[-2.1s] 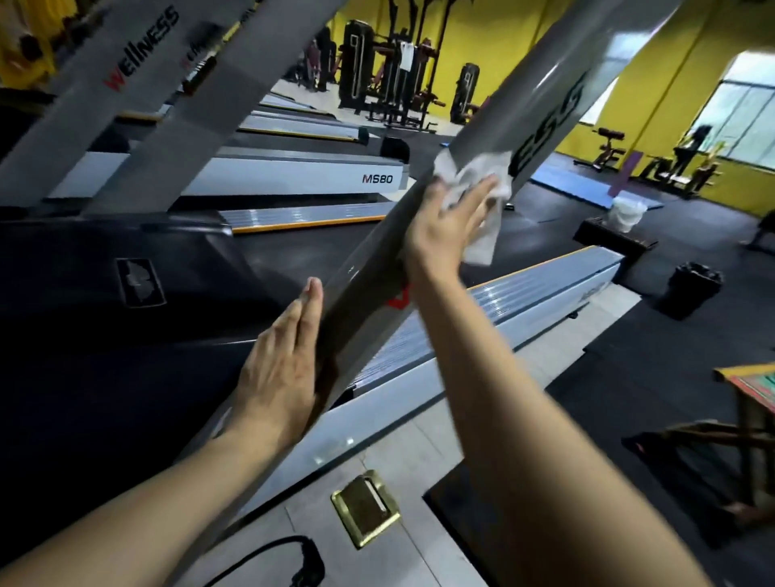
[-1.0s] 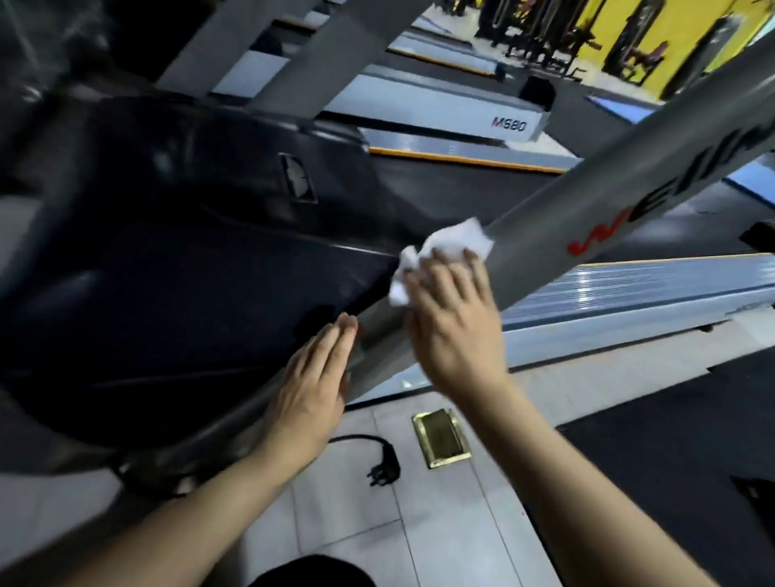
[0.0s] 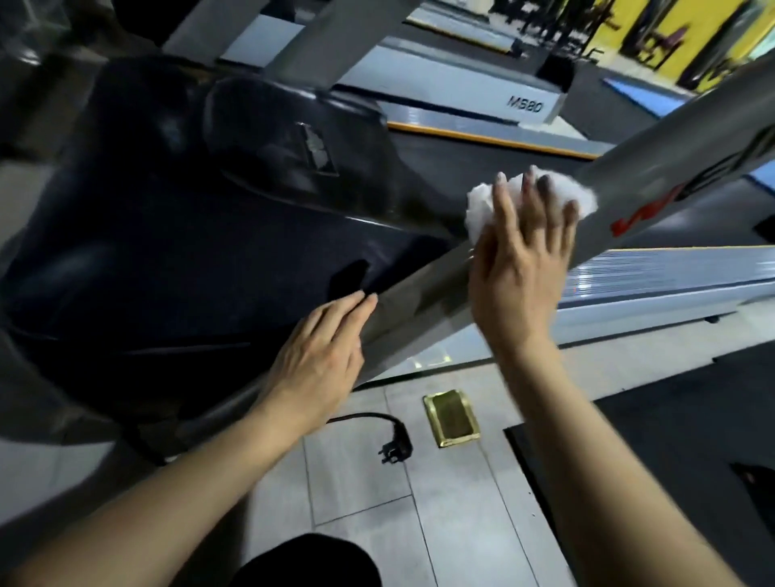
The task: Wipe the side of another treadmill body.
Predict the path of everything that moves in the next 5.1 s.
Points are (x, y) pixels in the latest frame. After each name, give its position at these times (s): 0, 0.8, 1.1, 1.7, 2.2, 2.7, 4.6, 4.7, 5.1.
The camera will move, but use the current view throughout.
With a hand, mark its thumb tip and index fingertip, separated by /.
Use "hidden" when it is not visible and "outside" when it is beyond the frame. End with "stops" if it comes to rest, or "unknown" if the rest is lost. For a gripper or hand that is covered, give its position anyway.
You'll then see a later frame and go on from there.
white cleaning wipe: (528, 201) (507, 261) (683, 160) (445, 298) (522, 246) (423, 312) (223, 418) (245, 410) (354, 348)
left hand: (353, 336)/(366, 296) (401, 316)/(419, 252) (408, 314)/(422, 258) (391, 335)/(400, 297) (294, 336)/(331, 301) (299, 330)/(330, 302) (283, 333)/(315, 313) (261, 328)/(294, 307) (222, 338)/(262, 306)
right hand: (500, 224)/(514, 184) (480, 241)/(538, 269) (643, 126)/(707, 182) (420, 270)/(480, 313) (481, 224)/(545, 274) (396, 268)/(465, 318) (214, 418)/(264, 416) (236, 404)/(285, 404) (330, 334)/(384, 347)

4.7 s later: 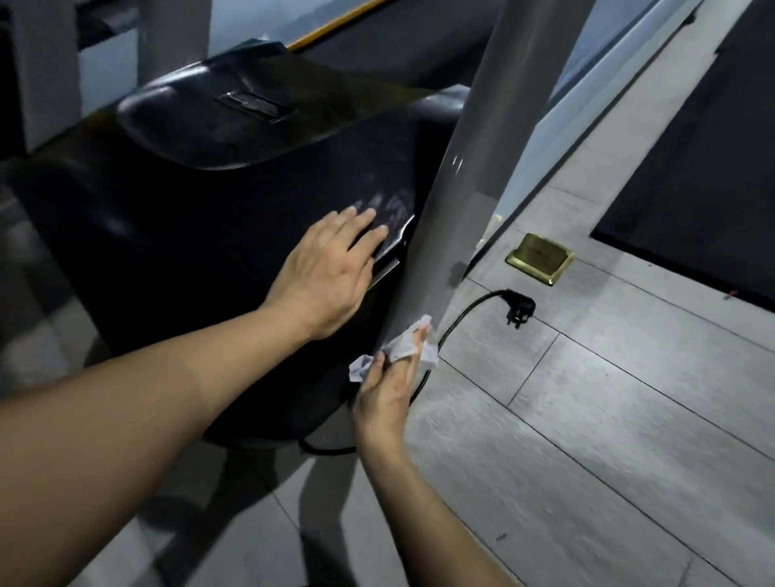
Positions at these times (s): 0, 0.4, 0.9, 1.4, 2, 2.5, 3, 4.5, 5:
white cleaning wipe: (397, 350) (452, 224) (386, 383) (463, 212) (382, 394) (451, 283) (407, 315) (397, 346) (467, 267)
left hand: (368, 261)/(373, 232) (343, 293)/(348, 248) stops
right hand: (385, 352)/(427, 320) (424, 226)/(475, 206) (361, 382)/(413, 354) (435, 199)/(463, 204) (360, 393)/(393, 374) (457, 277)/(435, 279) (394, 316)/(436, 289) (380, 346)/(427, 322) (464, 267)/(453, 268)

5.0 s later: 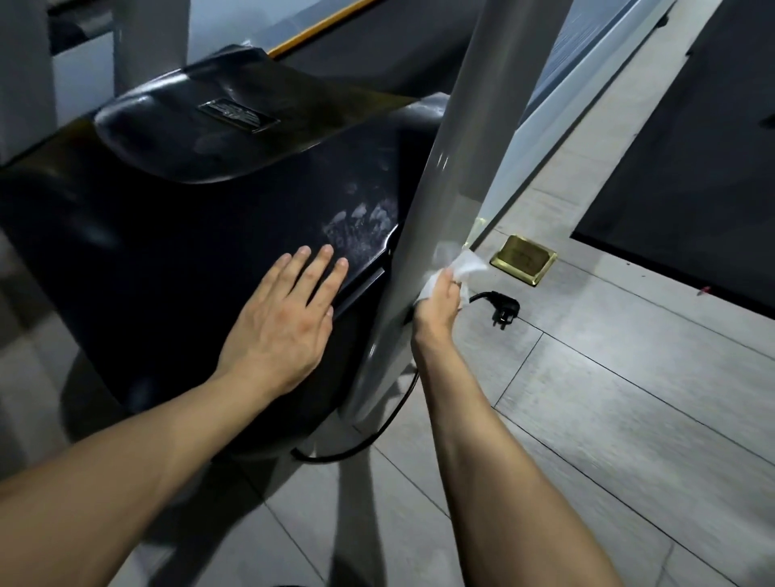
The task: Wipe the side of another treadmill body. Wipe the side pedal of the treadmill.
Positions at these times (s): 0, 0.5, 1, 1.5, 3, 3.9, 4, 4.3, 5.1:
white cleaning wipe: (452, 274) (473, 258) outside outside (613, 29) (524, 73) (535, 59) (521, 84) (505, 45)
left hand: (327, 308)/(333, 259) (346, 308)/(341, 270) outside outside (643, 77)/(600, 63) (545, 142)/(507, 103) (547, 139)/(508, 102) (546, 142)/(505, 105) (544, 146)/(508, 103)
right hand: (449, 274)/(437, 274) (487, 278)/(477, 242) outside outside (626, 25)/(611, 22) (546, 77)/(526, 87) (557, 65)/(536, 73) (547, 104)/(510, 109) (518, 63)/(499, 80)

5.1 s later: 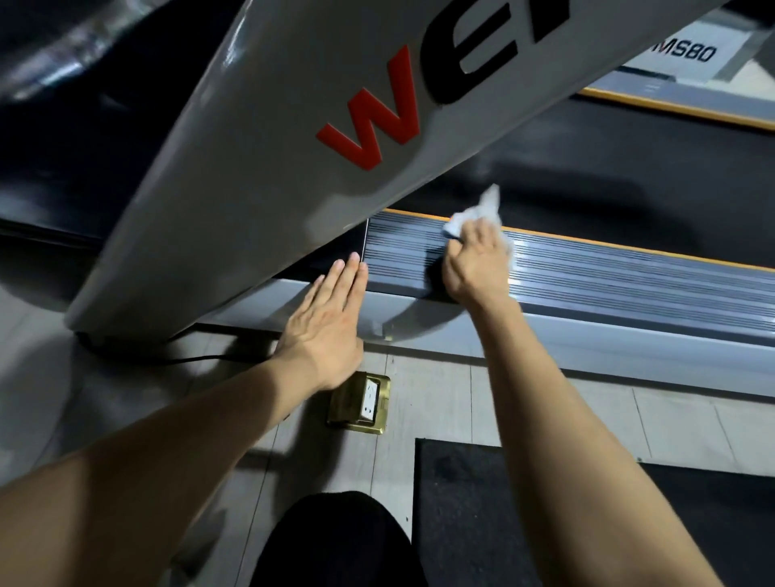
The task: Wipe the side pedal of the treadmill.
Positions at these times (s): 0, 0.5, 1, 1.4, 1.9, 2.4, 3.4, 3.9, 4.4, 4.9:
white cleaning wipe: (478, 220) (562, 271) (574, 275) (471, 252) (471, 222) (580, 255) (620, 275) (654, 261) (691, 252) (745, 292)
left hand: (351, 327)/(358, 258) (357, 324)/(359, 257) (379, 310)/(373, 252) (426, 303)/(429, 255) (427, 307)/(424, 260) (434, 306)/(429, 257) (543, 310)/(543, 269) (536, 308)/(523, 256) (551, 302)/(525, 259) (622, 308)/(600, 263)
right hand: (452, 245)/(462, 245) (528, 294)/(544, 277) (543, 305)/(556, 281) (436, 293)/(447, 259) (452, 241)/(456, 224) (548, 263)/(557, 258) (584, 295)/(583, 288) (609, 273)/(608, 273) (662, 279)/(660, 278) (723, 315)/(711, 292)

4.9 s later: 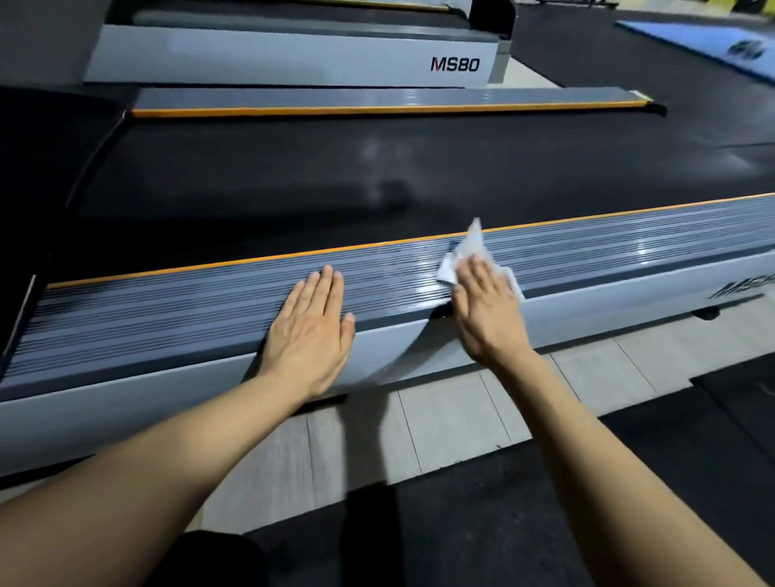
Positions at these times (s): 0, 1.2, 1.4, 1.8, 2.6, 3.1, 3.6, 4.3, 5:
white cleaning wipe: (473, 257) (505, 245) (475, 239) (450, 230) (612, 245) (603, 244) (559, 249) (610, 209) (594, 241)
left hand: (350, 313)/(334, 271) (447, 278)/(431, 241) (445, 273)/(421, 238) (444, 281)/(418, 250) (442, 277)/(424, 240) (462, 279)/(418, 248) (532, 267)/(526, 236) (539, 238)/(534, 210) (552, 247)/(548, 229)
right hand: (455, 286)/(459, 265) (494, 268)/(487, 257) (471, 265)/(465, 242) (447, 252)/(436, 233) (598, 267)/(593, 251) (591, 273)/(588, 250) (553, 266)/(542, 263) (601, 234)/(592, 229) (593, 261)/(575, 246)

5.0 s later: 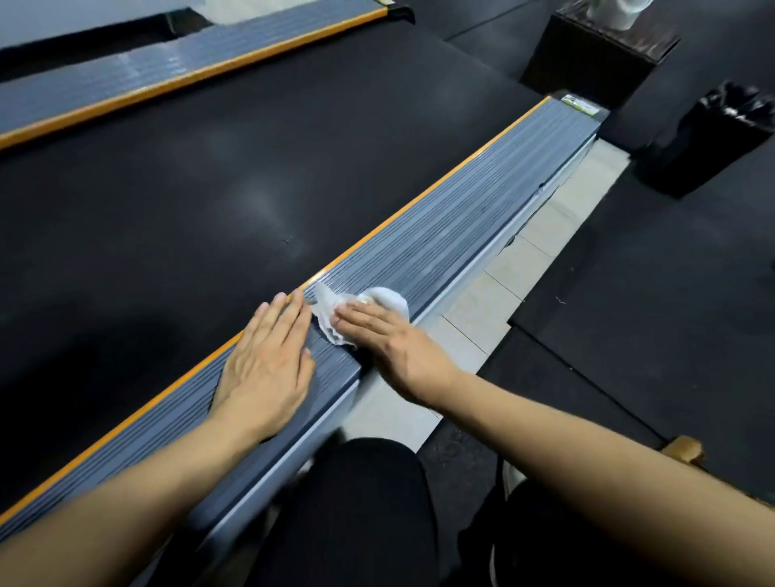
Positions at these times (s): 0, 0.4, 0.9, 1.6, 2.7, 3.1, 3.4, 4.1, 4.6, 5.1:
white cleaning wipe: (355, 310) (412, 267) (405, 277) (449, 194) (442, 251) (489, 211) (467, 225) (487, 210) (453, 189) (446, 181)
left hand: (307, 346)/(301, 305) (370, 312)/(359, 265) (373, 312)/(358, 270) (387, 289)/(370, 248) (393, 295)/(372, 259) (417, 284)/(395, 244) (458, 257)/(436, 222) (464, 240)/(429, 221) (471, 236)/(430, 218) (463, 240)/(429, 217)
right hand: (362, 342)/(337, 324) (427, 300)/(397, 278) (406, 312)/(388, 289) (434, 214)/(434, 195) (435, 287)/(427, 252) (477, 242)/(473, 217) (471, 253)/(455, 231) (498, 238)/(482, 209) (469, 211)/(442, 197) (460, 207)/(438, 189)

